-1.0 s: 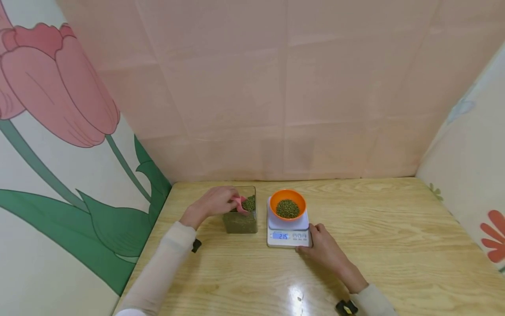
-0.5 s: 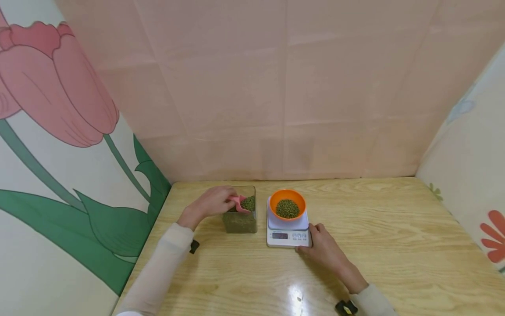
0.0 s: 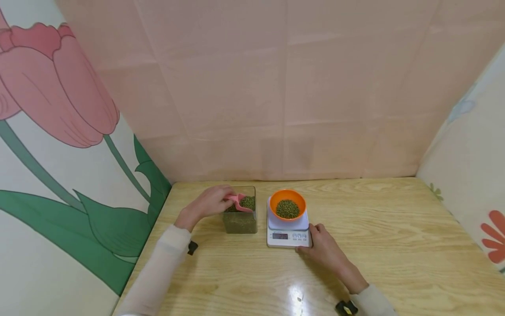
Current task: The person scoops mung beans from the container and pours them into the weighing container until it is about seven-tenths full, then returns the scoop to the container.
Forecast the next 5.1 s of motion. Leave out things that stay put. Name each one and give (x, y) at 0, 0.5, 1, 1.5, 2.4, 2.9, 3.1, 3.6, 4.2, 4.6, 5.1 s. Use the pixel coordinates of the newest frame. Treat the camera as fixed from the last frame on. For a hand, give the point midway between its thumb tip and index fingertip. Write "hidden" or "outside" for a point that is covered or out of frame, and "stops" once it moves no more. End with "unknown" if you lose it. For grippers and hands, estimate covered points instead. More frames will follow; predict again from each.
pink plastic scoop: (241, 203) (240, 202) (239, 201) (237, 199) (234, 195) (233, 193) (234, 191) (241, 189) (252, 186) (256, 186) (263, 187)
left hand: (244, 201) (241, 200) (240, 199) (237, 198) (231, 197) (231, 195) (232, 194) (239, 191) (250, 189) (254, 189) (260, 190)

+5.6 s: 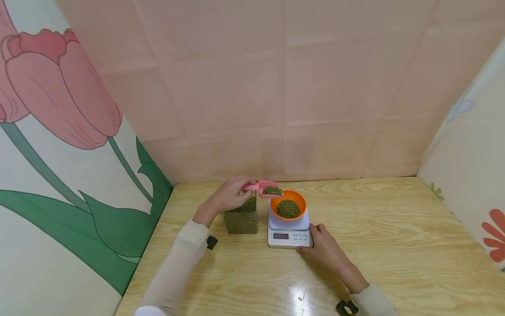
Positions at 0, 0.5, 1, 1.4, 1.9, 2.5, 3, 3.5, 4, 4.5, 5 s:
pink plastic scoop: (266, 189) (268, 191) (269, 192) (271, 193) (271, 195) (271, 195) (269, 196) (264, 194) (258, 193) (251, 194) (244, 194)
left hand: (264, 191) (268, 192) (271, 192) (272, 193) (272, 193) (272, 193) (270, 193) (264, 192) (256, 192) (248, 194) (242, 193)

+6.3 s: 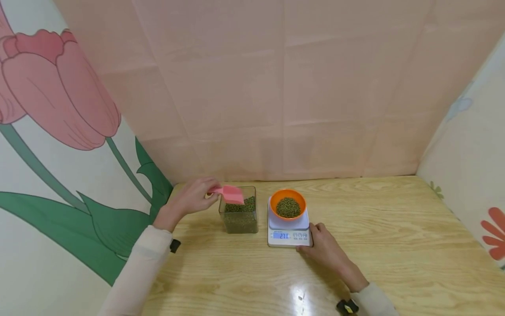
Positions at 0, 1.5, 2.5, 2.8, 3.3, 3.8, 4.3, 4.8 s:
pink plastic scoop: (230, 194) (231, 202) (234, 205) (236, 206) (237, 206) (239, 207) stops
left hand: (228, 194) (230, 202) (236, 205) (237, 206) (239, 206) (243, 206) stops

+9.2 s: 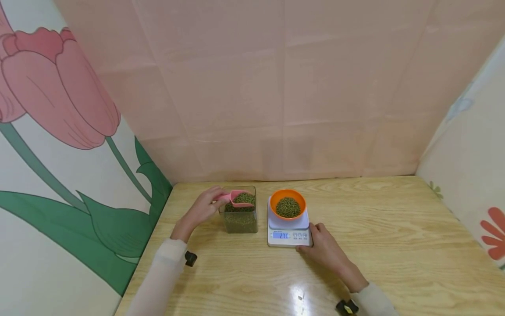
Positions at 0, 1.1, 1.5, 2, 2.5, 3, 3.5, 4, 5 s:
pink plastic scoop: (237, 198) (233, 196) (232, 195) (233, 193) (237, 190) (242, 186) (249, 183) (257, 183) (264, 187)
left hand: (239, 198) (233, 197) (232, 196) (232, 194) (236, 191) (242, 188) (249, 185) (256, 184) (265, 189)

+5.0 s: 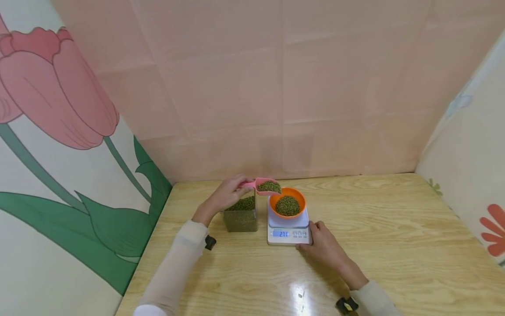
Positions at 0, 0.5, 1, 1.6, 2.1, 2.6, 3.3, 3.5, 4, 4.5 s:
pink plastic scoop: (264, 186) (265, 189) (265, 190) (266, 192) (267, 192) (267, 192) stops

